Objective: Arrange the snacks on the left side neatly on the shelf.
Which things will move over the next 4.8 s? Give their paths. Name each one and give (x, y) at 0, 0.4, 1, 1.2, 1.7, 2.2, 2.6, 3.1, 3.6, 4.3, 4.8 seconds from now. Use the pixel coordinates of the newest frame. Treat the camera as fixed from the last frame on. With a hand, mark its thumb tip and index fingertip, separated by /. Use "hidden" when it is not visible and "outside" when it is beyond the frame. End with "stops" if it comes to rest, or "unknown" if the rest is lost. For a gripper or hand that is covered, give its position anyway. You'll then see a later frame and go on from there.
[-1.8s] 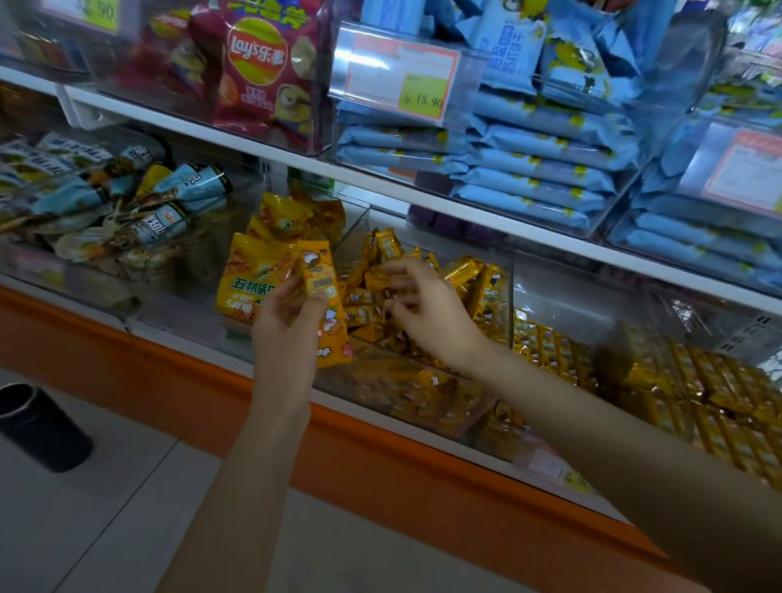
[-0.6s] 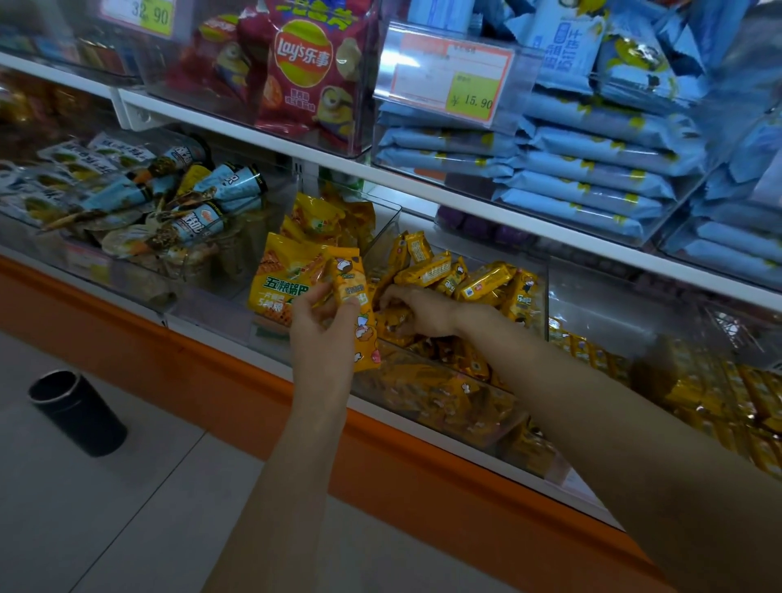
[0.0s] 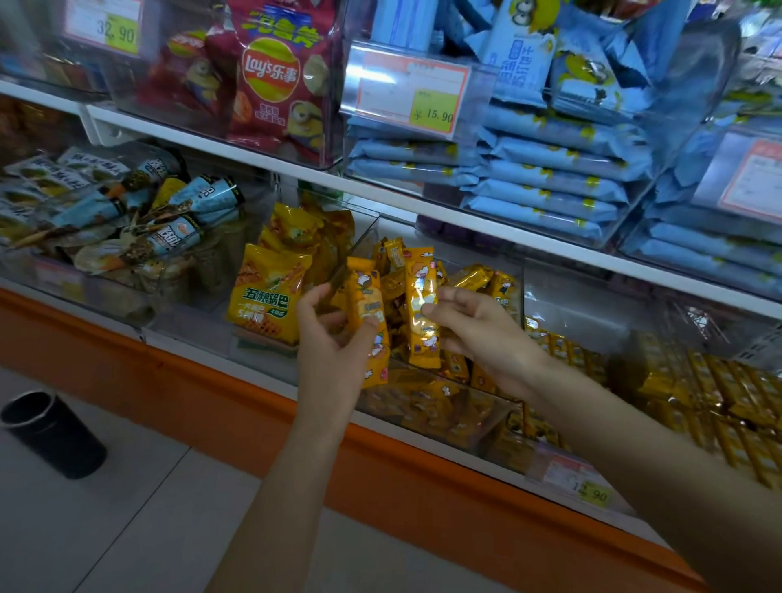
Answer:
orange snack bar packet: (368, 320) (408, 322) (485, 325) (495, 328) (505, 330) (498, 333) (541, 345) (573, 344) (591, 352) (567, 353) hidden
orange snack bar packet: (422, 307) (450, 320) (589, 328) (564, 342) (554, 345) (568, 344) stops
left hand: (374, 312)/(340, 282) (430, 314)/(414, 288) (508, 326)/(479, 279) (516, 326)/(488, 286) (527, 328)/(498, 290) (509, 335)/(498, 296) (553, 342)/(540, 306) (555, 358)/(539, 325) (535, 395)/(530, 384) (529, 395)/(525, 387) (455, 379)/(450, 365)
right hand: (421, 300)/(420, 283) (445, 318)/(450, 303) (570, 341)/(569, 335) (556, 344)/(561, 344) (547, 338)/(549, 350) (559, 348)/(560, 339) (556, 376)/(551, 351) (623, 347)/(587, 339) (599, 341)/(590, 343) (575, 346)/(573, 353) (538, 315)/(532, 295)

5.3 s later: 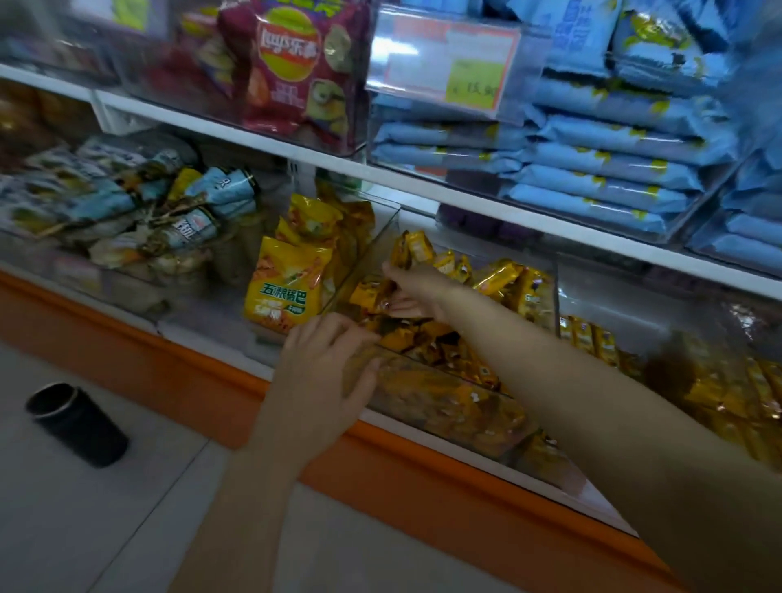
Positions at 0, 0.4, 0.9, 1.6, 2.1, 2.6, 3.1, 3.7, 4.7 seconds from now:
orange snack bar packet: (398, 263) (391, 273) (346, 315) (374, 319) (440, 338) (494, 334) (548, 362) (581, 366) (681, 347)
orange snack bar packet: hidden hidden (407, 281) (452, 264) (516, 321) (547, 331) (649, 336) (624, 363) (675, 374)
left hand: (373, 357)/(375, 342) (366, 325)/(372, 307) (351, 296)/(333, 263) (385, 297)/(371, 267) (470, 304)/(439, 291) (541, 318)/(521, 293) (561, 321)/(549, 318) (584, 337)/(582, 308) (596, 376)/(585, 343)
right hand: (377, 266)/(387, 277) (382, 268)/(396, 268) (414, 274)/(403, 256) (439, 273)/(452, 255) (512, 353)/(526, 309) (571, 406)/(569, 333) (652, 350)/(664, 333) (637, 374)/(629, 390) (698, 393)/(703, 352)

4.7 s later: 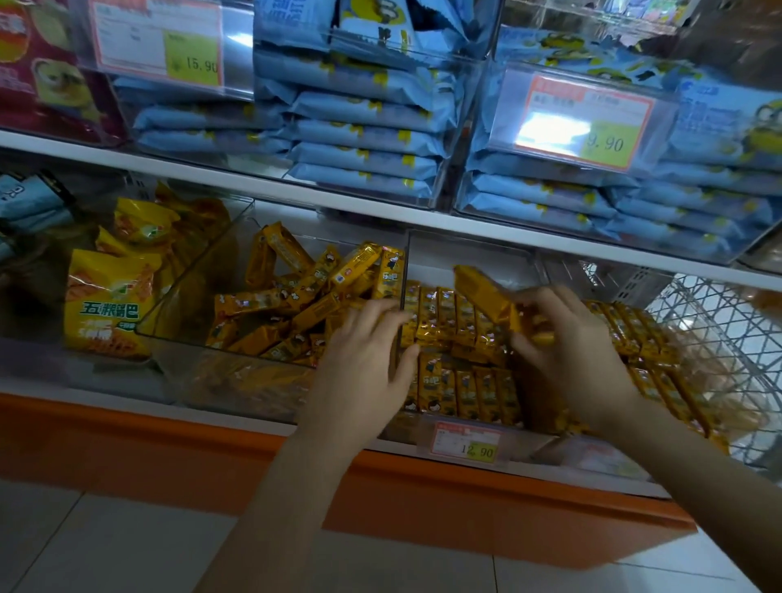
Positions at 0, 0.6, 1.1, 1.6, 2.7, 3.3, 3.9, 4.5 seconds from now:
orange snack bar packet: (491, 300) (498, 319) hidden hidden hidden hidden hidden hidden
orange snack bar packet: hidden hidden hidden hidden (217, 275) (230, 295) (307, 290) (349, 304)
orange snack bar packet: hidden hidden hidden hidden (334, 311) (313, 284) (363, 299) (438, 315)
left hand: (417, 338)/(412, 310) (401, 371)/(408, 362) (351, 369)/(346, 347) (258, 358)/(256, 357) (232, 299)/(226, 282) (226, 292)/(235, 288) (353, 319)/(322, 285) (382, 325)/(361, 305)
right hand: (509, 337)/(506, 301) (511, 335)/(506, 333) (416, 298)/(404, 276) (323, 304)/(333, 299) (318, 332)/(346, 313) (317, 273)/(313, 255) (356, 310)/(352, 284) (439, 324)/(432, 303)

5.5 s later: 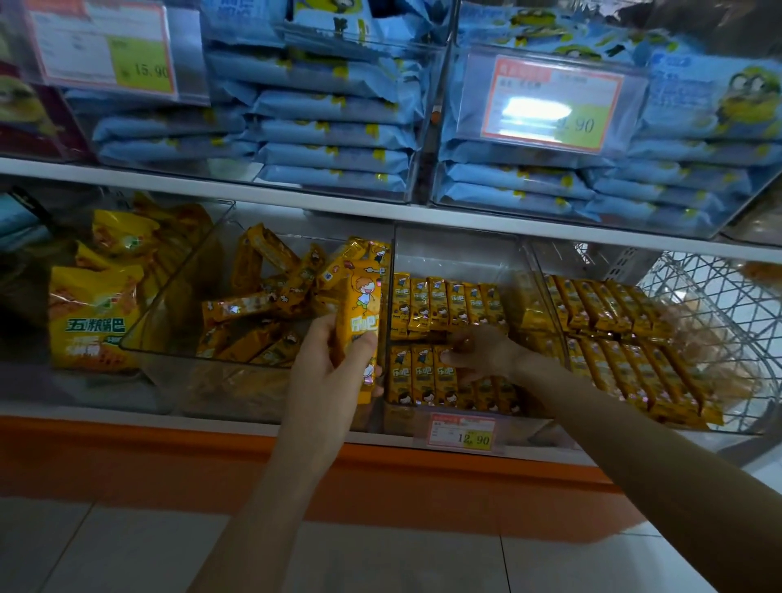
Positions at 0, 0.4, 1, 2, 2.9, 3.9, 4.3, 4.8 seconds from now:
orange snack bar packet: (360, 328) (406, 343) (472, 373) hidden hidden hidden hidden hidden
orange snack bar packet: hidden hidden hidden hidden (97, 292) (115, 296) (86, 309) (58, 318)
orange snack bar packet: hidden hidden hidden hidden (225, 264) (200, 274) (131, 292) (104, 298)
orange snack bar packet: hidden hidden hidden hidden hidden hidden (195, 247) (249, 244)
left hand: (370, 324)/(370, 314) (418, 351)/(409, 318) (380, 384)/(368, 379) (210, 364)/(216, 358) (121, 307)/(106, 293) (139, 305)/(121, 290) (170, 314)/(137, 290) (143, 316)/(96, 297)
right hand: (439, 359)/(448, 339) (425, 307)/(410, 299) (464, 356)/(480, 320) (306, 294)/(278, 277) (218, 303)/(220, 270) (189, 288)/(203, 277) (152, 301)/(157, 303) (239, 261)/(243, 271)

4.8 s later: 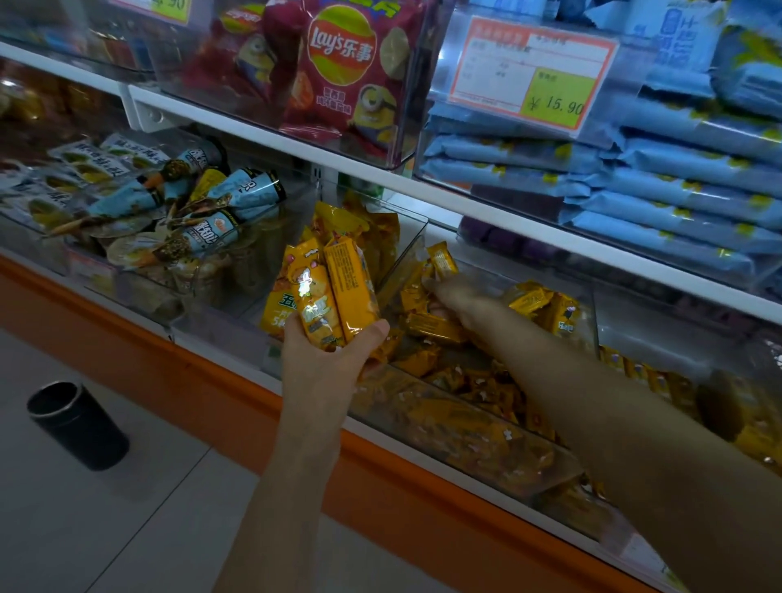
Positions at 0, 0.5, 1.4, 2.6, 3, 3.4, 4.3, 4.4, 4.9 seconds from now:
orange snack bar packet: (314, 300) (325, 300) (546, 327) (690, 384) (739, 442) (777, 469) (764, 482) (766, 484) (751, 474)
orange snack bar packet: (352, 291) (362, 293) (596, 337) (751, 405) outside outside outside outside outside
orange snack bar packet: (442, 264) (428, 298) (660, 403) (698, 491) hidden hidden hidden hidden hidden
left hand: (385, 319)/(339, 287) (391, 323)/(352, 291) (622, 382)/(584, 335) (778, 469)/(738, 400) outside/(766, 443) outside/(773, 459) outside outside outside/(767, 448)
right hand: (423, 276)/(422, 286) (426, 316)/(433, 293) (661, 410)/(647, 394) (707, 494)/(678, 449) outside outside outside outside outside

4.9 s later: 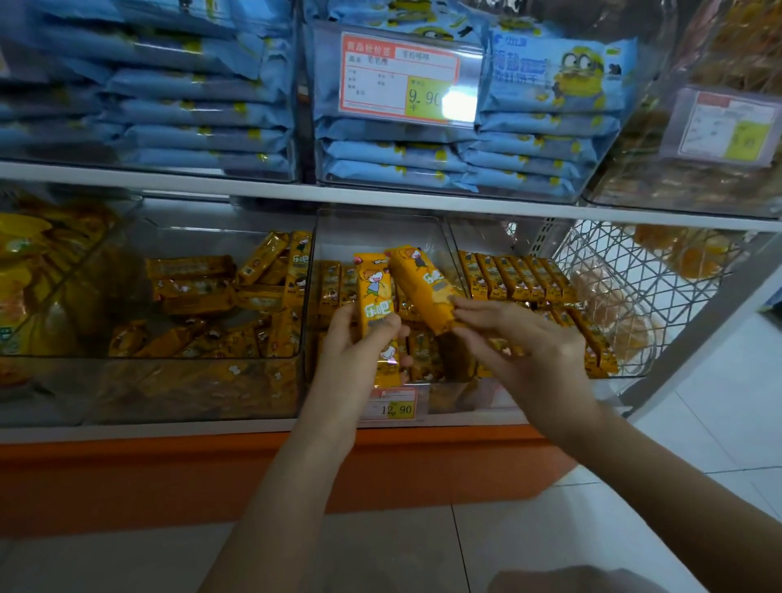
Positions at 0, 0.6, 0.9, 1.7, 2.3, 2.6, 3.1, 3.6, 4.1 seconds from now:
orange snack bar packet: (379, 318) (349, 308) (351, 308) (350, 311) (356, 311) (349, 307) (361, 274) (333, 283) hidden
orange snack bar packet: (425, 289) (439, 342) (441, 344) hidden hidden hidden hidden hidden hidden
left hand: (396, 311)/(390, 296) (369, 306)/(357, 291) (371, 306)/(357, 288) (370, 311)/(357, 296) (372, 312)/(361, 293) (355, 304)/(357, 286) (307, 359)/(300, 325) (268, 365)/(273, 339) (183, 362)/(190, 360)
right hand: (456, 330)/(457, 309) (454, 372)/(432, 342) (445, 353)/(426, 313) (448, 360)/(421, 323) (442, 333)/(423, 323) (365, 307)/(344, 314) (363, 268)/(367, 275) (327, 294)/(336, 268) (272, 276)/(259, 265)

